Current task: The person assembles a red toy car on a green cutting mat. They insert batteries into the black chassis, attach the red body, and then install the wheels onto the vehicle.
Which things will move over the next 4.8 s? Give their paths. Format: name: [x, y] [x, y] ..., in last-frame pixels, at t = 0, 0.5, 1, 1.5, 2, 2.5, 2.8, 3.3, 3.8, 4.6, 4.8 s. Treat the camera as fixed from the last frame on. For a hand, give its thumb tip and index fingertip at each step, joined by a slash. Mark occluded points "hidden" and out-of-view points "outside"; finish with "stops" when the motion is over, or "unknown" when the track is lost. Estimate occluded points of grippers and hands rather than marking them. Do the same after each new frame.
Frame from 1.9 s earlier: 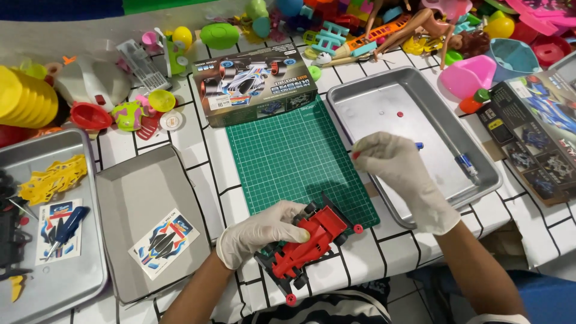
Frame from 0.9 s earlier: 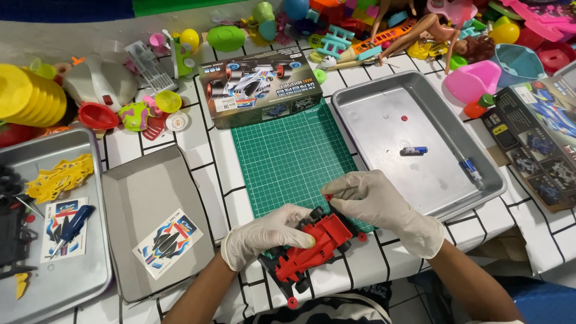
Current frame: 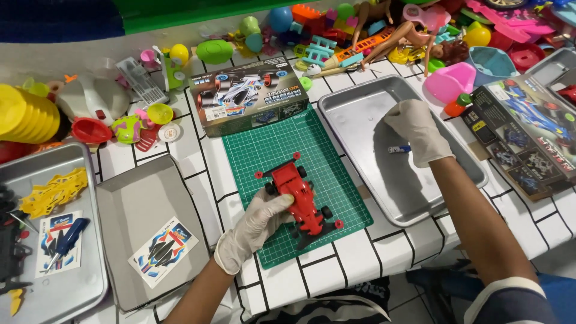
red toy car: [296, 198] [276, 176] [274, 175] [274, 175] [279, 178] [296, 194] [305, 212] [306, 221] stops
small red guide roller: [258, 175] [233, 176] [229, 183] [229, 185] [233, 180] [265, 161] [283, 167] [289, 173] stops
small red guide roller: [366, 140] [348, 164] [306, 207] [305, 207] [307, 213] [286, 241] [282, 253] [275, 258] stops
left hand: [296, 198]/[297, 182] [282, 182]/[276, 163] [280, 183]/[269, 166] [279, 182]/[269, 166] [277, 182]/[281, 168] [287, 195]/[303, 183] [298, 207]/[318, 201] [302, 218]/[320, 215] [301, 219]/[318, 220] [308, 216]/[315, 214] [304, 216]/[309, 215]
right hand: [388, 120]/[384, 117] [346, 171]/[349, 158] [307, 213]/[304, 202] [303, 213]/[305, 204] [383, 190]/[383, 181] [446, 148]/[450, 154] [425, 147]/[423, 143] [338, 178]/[337, 180] [338, 181]/[339, 187] [339, 186]/[331, 179] [341, 188]/[333, 183]

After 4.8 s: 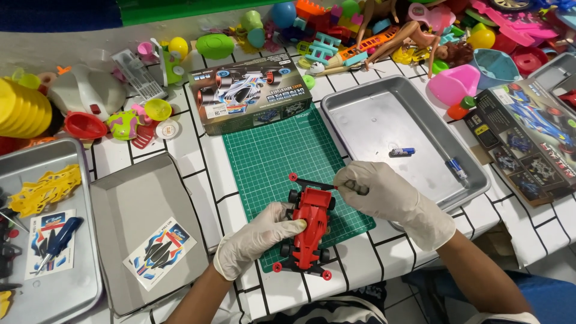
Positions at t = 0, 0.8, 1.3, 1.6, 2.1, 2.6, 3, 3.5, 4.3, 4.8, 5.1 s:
red toy car: [310, 227] [313, 225] [313, 222] [313, 222] [313, 223] [309, 218] [312, 229] [312, 243] stops
small red guide roller: [292, 176] [291, 178] [291, 175] [291, 174] [289, 177] [285, 171] [294, 177] [314, 190] stops
small red guide roller: [277, 266] [287, 269] [288, 266] [287, 266] [291, 268] [285, 262] [280, 270] [263, 270] stops
left hand: [308, 219]/[313, 217] [306, 226]/[307, 221] [309, 221]/[310, 217] [309, 221]/[310, 218] [322, 226]/[321, 217] [306, 216]/[307, 203] [311, 227]/[321, 220] [318, 239]/[313, 244] [317, 237]/[306, 247] [312, 234]/[303, 242] [315, 238]/[310, 245]
right hand: [345, 190]/[338, 185] [338, 182]/[335, 178] [341, 183]/[337, 174] [339, 178]/[335, 166] [331, 179]/[330, 168] [395, 148]/[387, 145] [386, 149]/[376, 147] [325, 188]/[321, 179] [316, 193]/[313, 192] [318, 192]/[318, 188] [316, 191]/[319, 191]

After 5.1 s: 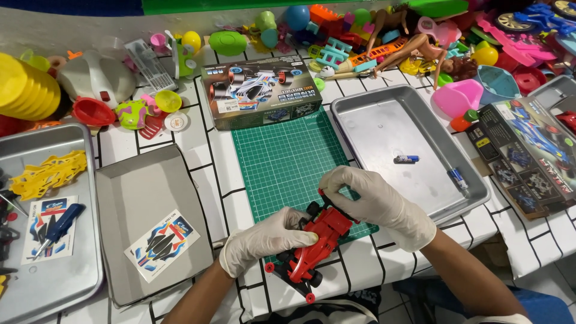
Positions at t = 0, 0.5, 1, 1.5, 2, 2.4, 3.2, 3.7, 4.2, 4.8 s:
red toy car: [318, 242] [318, 242] [319, 242] [318, 241] [318, 231] [315, 215] [312, 212] [307, 200] [300, 196] [296, 187]
small red guide roller: [321, 192] [322, 192] [323, 193] [312, 183] [302, 173] [294, 166] [291, 164] [279, 162] [271, 158] [258, 158]
small red guide roller: [269, 267] [269, 267] [270, 266] [270, 266] [280, 267] [302, 255] [299, 251] [298, 247] [289, 243] [296, 234]
blue and silver AA battery: [459, 179] [459, 179] [459, 179] [459, 179] [459, 179] [459, 179] [459, 179] [459, 179] [469, 174] [444, 183]
left hand: [322, 238]/[317, 245] [328, 241]/[320, 248] [320, 237]/[313, 245] [322, 237]/[317, 244] [331, 230]/[322, 239] [320, 213]/[317, 214] [316, 205]/[314, 205] [309, 196]/[306, 205] [299, 192]/[301, 191] [293, 186]/[299, 176]
right hand: [325, 192]/[329, 191] [327, 195]/[332, 199] [330, 195]/[335, 197] [328, 194]/[335, 198] [318, 181]/[319, 182] [299, 168]/[304, 167] [295, 167]/[297, 167] [327, 155]/[329, 144] [465, 172]/[457, 173] [447, 160]/[439, 158]

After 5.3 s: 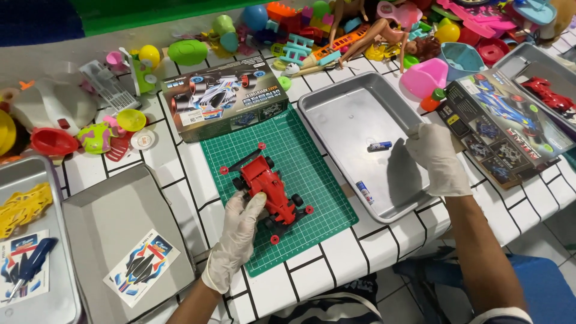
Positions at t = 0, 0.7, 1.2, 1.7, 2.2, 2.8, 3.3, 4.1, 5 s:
small red guide roller: [224, 169] [228, 167] [228, 166] [227, 167] [222, 171] [216, 174] [216, 190] [213, 207] [223, 170]
small red guide roller: [275, 239] [276, 241] [275, 241] [275, 241] [279, 237] [278, 237] [287, 234] [297, 226] [285, 236]
blue and silver AA battery: [364, 192] [364, 192] [364, 192] [364, 192] [364, 192] [364, 192] [364, 192] [429, 151] [353, 181]
left hand: [273, 186]/[271, 180] [273, 188]/[271, 185] [272, 187]/[270, 182] [273, 190]/[270, 185] [271, 190]/[265, 184] [272, 190]/[263, 182] [282, 201]/[263, 181] [275, 204]/[261, 179] [254, 204]/[264, 190]
right hand: [409, 140]/[409, 134] [312, 210]/[307, 206] [310, 213]/[303, 207] [311, 211]/[308, 211] [309, 207]/[308, 206] [308, 204]/[307, 202] [310, 197]/[310, 195] [439, 152]/[431, 155] [423, 162]/[416, 161]

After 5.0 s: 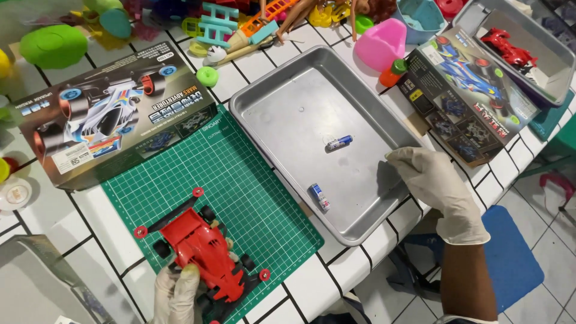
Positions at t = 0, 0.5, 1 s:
red toy car: [203, 255] [222, 260] [201, 314]
small red guide roller: [140, 231] [167, 230] [141, 297]
small red guide roller: [239, 307] [230, 319] outside
left hand: [192, 269]/[209, 229] [223, 268]/[216, 251] outside
right hand: [395, 164]/[387, 160] [308, 238]/[297, 234] [264, 291]/[242, 285]

